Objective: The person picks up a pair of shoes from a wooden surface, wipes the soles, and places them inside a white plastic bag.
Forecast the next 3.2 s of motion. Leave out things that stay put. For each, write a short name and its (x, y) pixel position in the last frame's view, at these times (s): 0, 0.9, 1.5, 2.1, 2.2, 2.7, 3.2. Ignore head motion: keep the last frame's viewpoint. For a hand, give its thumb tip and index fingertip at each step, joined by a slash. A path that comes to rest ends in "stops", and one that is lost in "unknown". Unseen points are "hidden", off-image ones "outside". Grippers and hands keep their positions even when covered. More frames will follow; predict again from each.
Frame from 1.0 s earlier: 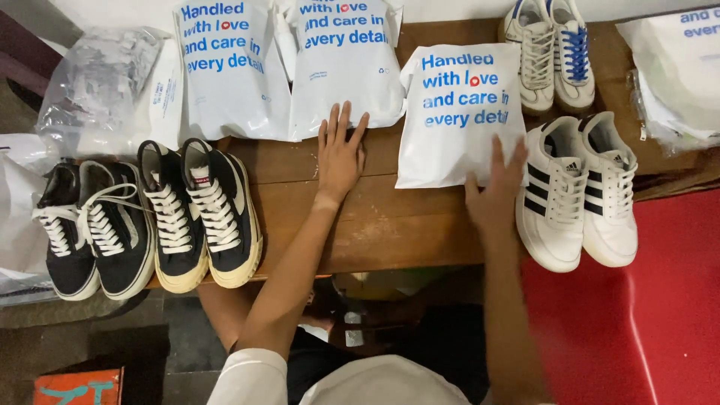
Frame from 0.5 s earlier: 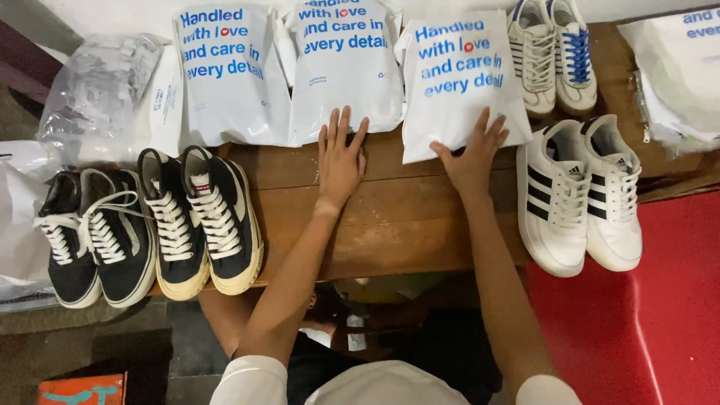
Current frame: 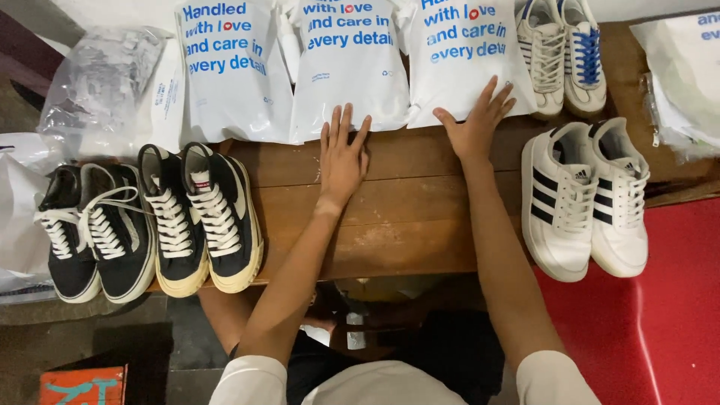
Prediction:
left hand: (361, 148)/(371, 116) (363, 149)/(370, 115) (282, 212)/(286, 193) (333, 203)/(325, 183) (351, 194)/(335, 170) (295, 171)/(291, 157) (201, 152)/(165, 165)

